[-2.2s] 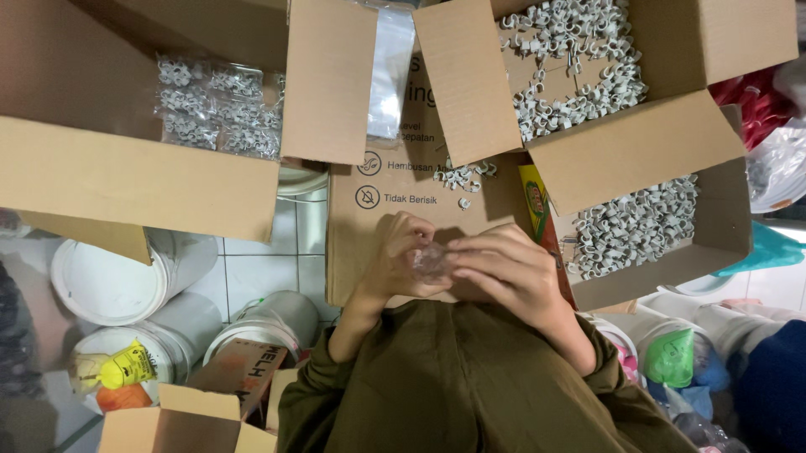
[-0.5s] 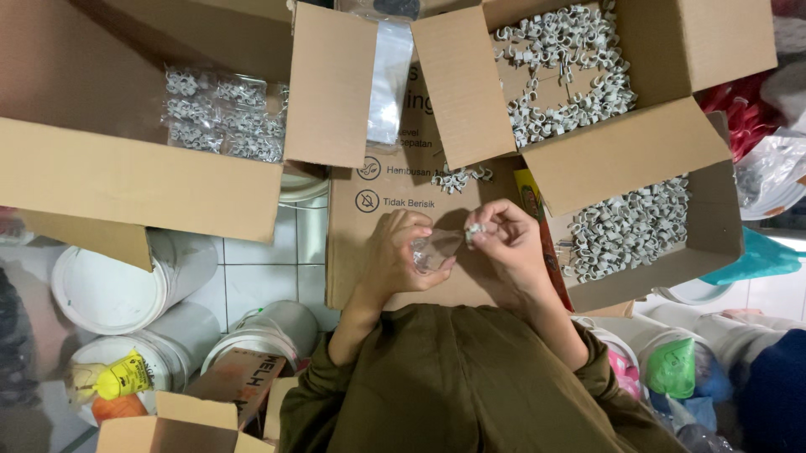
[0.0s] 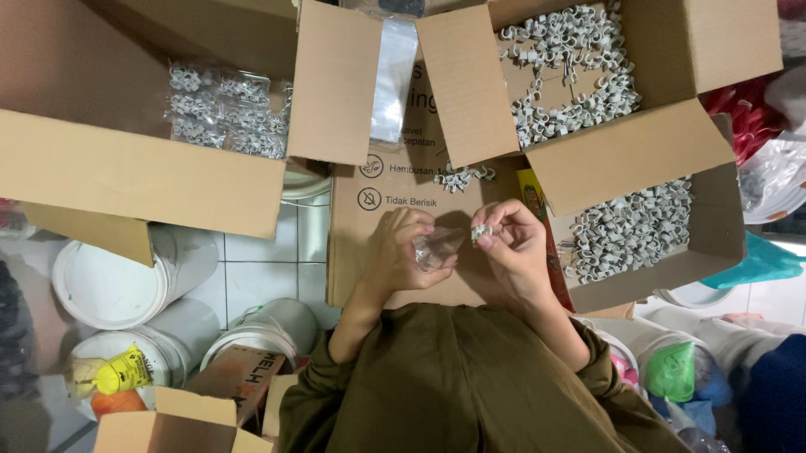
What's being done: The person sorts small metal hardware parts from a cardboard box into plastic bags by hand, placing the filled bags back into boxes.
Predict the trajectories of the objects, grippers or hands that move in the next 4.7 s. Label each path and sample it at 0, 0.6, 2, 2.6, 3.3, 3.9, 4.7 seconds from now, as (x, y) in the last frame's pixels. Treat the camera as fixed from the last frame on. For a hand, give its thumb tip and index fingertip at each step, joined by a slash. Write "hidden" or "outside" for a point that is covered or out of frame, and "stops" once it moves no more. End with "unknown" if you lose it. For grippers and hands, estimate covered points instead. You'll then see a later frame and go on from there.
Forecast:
small clear plastic bag of clips: (432, 250) (430, 252) (432, 249) (431, 248) (431, 250) (420, 256) (413, 257)
small white cable clip: (486, 172) (486, 172) (454, 229) (472, 237) hidden hidden hidden
left hand: (456, 259)/(430, 224) (455, 258)/(430, 224) (455, 254)/(430, 223) (452, 255)/(429, 220) (451, 259)/(429, 221) (448, 255)/(422, 226) (439, 257)/(398, 236)
right hand: (481, 239)/(491, 224) (479, 213)/(482, 192) (449, 238)/(448, 218) (472, 247)/(478, 226) (452, 252)/(459, 240) (465, 193)/(469, 170) (472, 205)/(477, 196)

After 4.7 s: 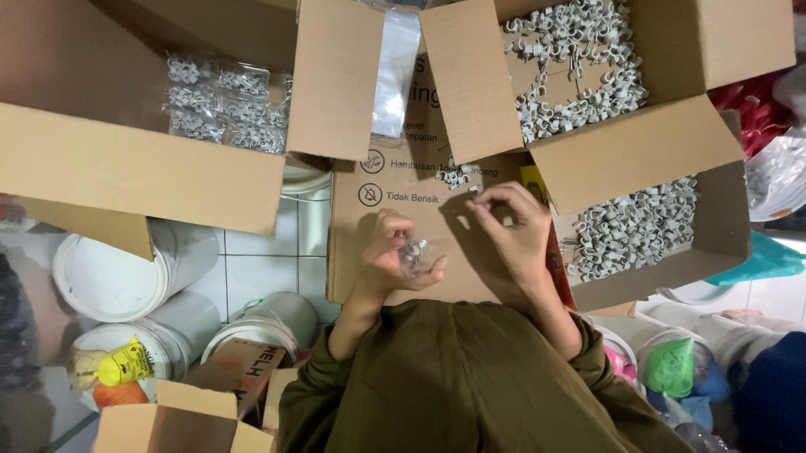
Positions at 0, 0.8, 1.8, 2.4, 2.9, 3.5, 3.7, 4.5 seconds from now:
small clear plastic bag of clips: (414, 257) (415, 255) (427, 239) (439, 228) (441, 215) (443, 216) (439, 222) (433, 231)
left hand: (440, 257)/(400, 236) (443, 253)/(407, 226) (423, 225)/(399, 185) (440, 242)/(437, 211) (425, 219)/(429, 213) (428, 223)/(434, 210) (436, 236)/(435, 217) (416, 236)/(411, 221)
right hand: (475, 205)/(480, 196) (470, 201)/(477, 184) (418, 248)/(412, 217) (448, 215)/(444, 209) (456, 204)/(448, 189) (466, 198)/(461, 195) (464, 213)/(461, 206) (456, 226)/(460, 215)

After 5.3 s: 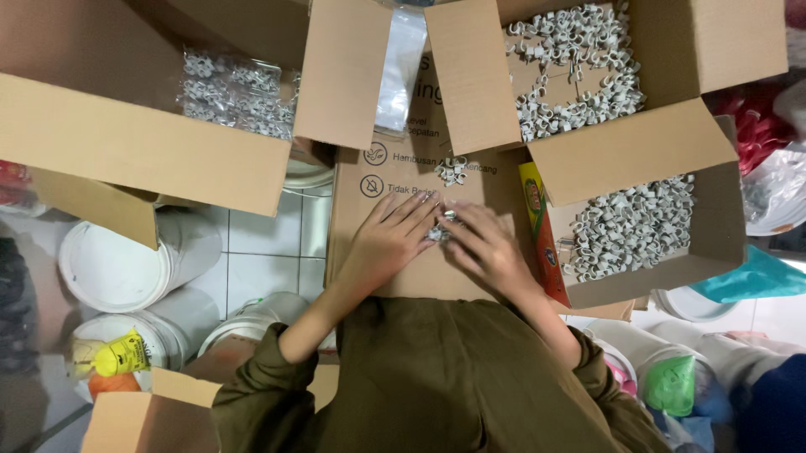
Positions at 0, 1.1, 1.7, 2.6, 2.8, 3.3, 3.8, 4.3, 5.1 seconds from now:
small clear plastic bag of clips: (440, 226) (357, 239) (221, 195) (235, 24) (257, 47) (341, 144) (338, 146) hidden hidden
left hand: (432, 244)/(435, 206) (340, 254)/(354, 227) (179, 202)/(197, 177) (97, 147)/(129, 109) (126, 161)/(157, 129) (128, 158)/(167, 112) (130, 164)/(172, 118) (130, 162)/(173, 120) (121, 171)/(174, 131)
right hand: (453, 246)/(448, 218) (368, 255)/(367, 212) (249, 218)/(252, 194) (237, 40)/(245, 11) (268, 69)/(274, 40) (352, 148)/(348, 140) (345, 143)/(347, 138) (252, 106)/(259, 98) (279, 119)/(289, 122)

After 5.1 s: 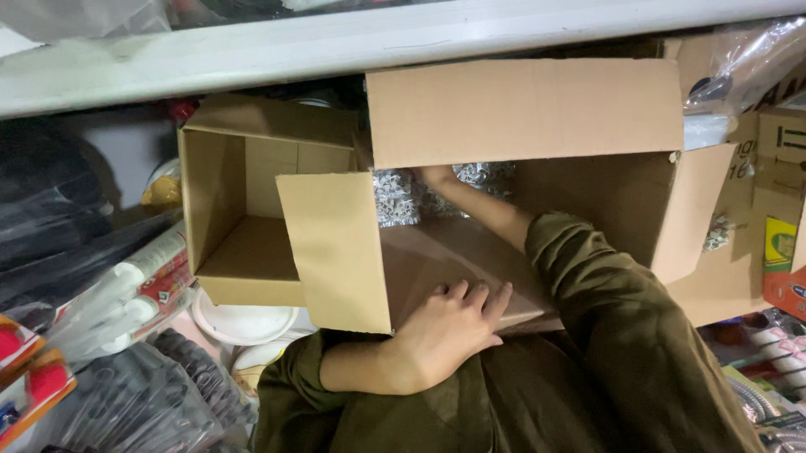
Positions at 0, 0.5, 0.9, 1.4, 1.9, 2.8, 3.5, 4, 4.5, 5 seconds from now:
pack of empty plastic bags: (705, 126) (705, 126) (705, 126) (705, 126) (705, 126) (705, 126) (664, 133) (649, 243) (671, 305) (642, 306)
left hand: (497, 345)/(503, 284) (499, 344)/(503, 286) (501, 341)/(506, 283) (477, 326)/(507, 280) (477, 329)/(483, 279) (636, 352)/(646, 343) (611, 282)/(614, 267) (605, 288)/(605, 276) (648, 290)/(609, 280) (615, 325)/(606, 292)
right hand: (404, 150)/(408, 146) (415, 184)/(409, 159) (422, 180)/(417, 144) (516, 207)/(508, 171) (602, 290)/(608, 281) (679, 282)/(683, 269) (631, 199)/(630, 170) (640, 265)/(634, 254) (672, 354)/(661, 346) (714, 244)/(715, 225)

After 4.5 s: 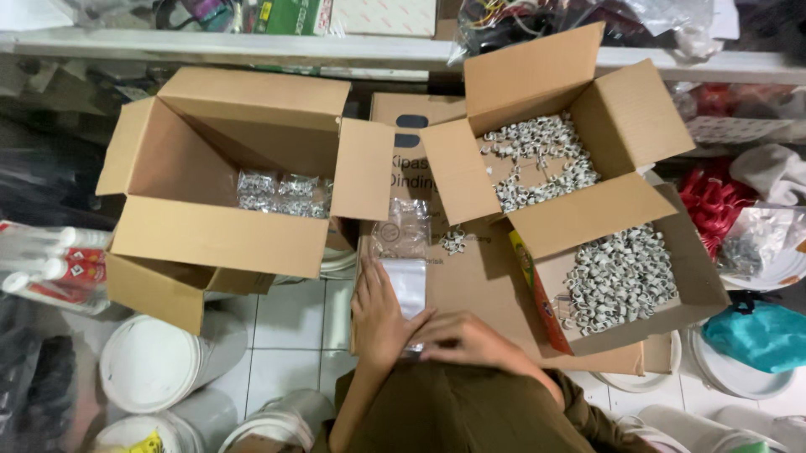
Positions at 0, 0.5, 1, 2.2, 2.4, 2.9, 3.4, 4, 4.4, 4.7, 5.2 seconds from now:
pack of empty plastic bags: (403, 283) (397, 296) (402, 301) (404, 293) (404, 293) (403, 291) (401, 290) (390, 284) (397, 251) (408, 226) (401, 199)
small empty clear plastic bag: hidden hidden hidden hidden hidden hidden hidden (499, 241) (503, 278) (507, 284) (487, 280)
left hand: (429, 309)/(369, 260) (400, 340)/(374, 280) (414, 336)/(396, 278) (414, 326)/(404, 267) (412, 327)/(405, 268) (414, 324)/(404, 263) (412, 323)/(400, 261) (411, 308)/(371, 264) (412, 253)/(372, 226) (427, 257)/(395, 217) (429, 249)/(430, 222)
right hand: (423, 358)/(411, 343) (470, 268)/(468, 251) (463, 310)/(457, 298) (428, 330)/(411, 295) (426, 331)/(411, 299) (429, 335)/(412, 298) (445, 326)/(433, 289) (501, 274)/(501, 264) (511, 286)/(504, 289) (518, 286)/(518, 298) (508, 266)/(508, 274)

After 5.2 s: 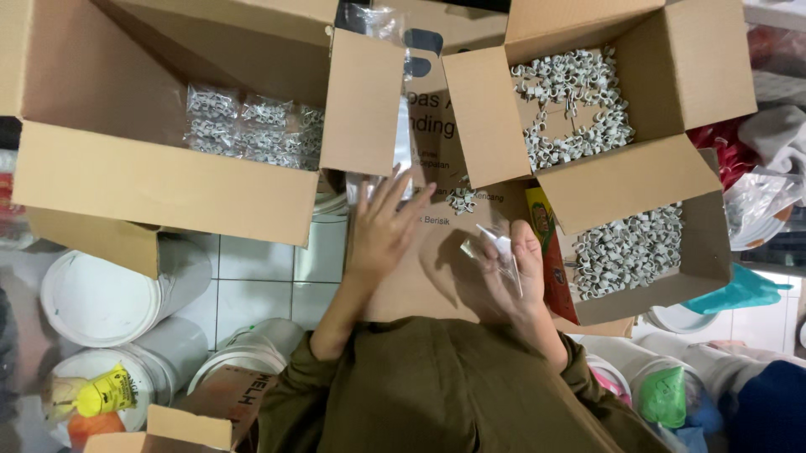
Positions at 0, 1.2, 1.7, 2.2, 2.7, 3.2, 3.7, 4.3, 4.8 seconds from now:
small empty clear plastic bag: (494, 255) (419, 284) (433, 271) (432, 274) (420, 283) (440, 251) (439, 261) (435, 262) (440, 266)
left hand: (427, 214)/(432, 182) (430, 258)/(436, 243) (436, 255)/(431, 240) (433, 252)/(430, 241) (438, 275)/(431, 251) (435, 273)/(424, 223) (437, 276)/(423, 231) (436, 278)/(429, 240) (435, 276)/(431, 241)
right hand: (522, 243)/(518, 250) (451, 264)/(445, 251) (466, 257)/(463, 250) (462, 260)/(465, 251) (445, 279)/(435, 265) (461, 261)/(430, 245) (436, 295)/(423, 268) (429, 298)/(425, 250) (436, 291)/(426, 251)

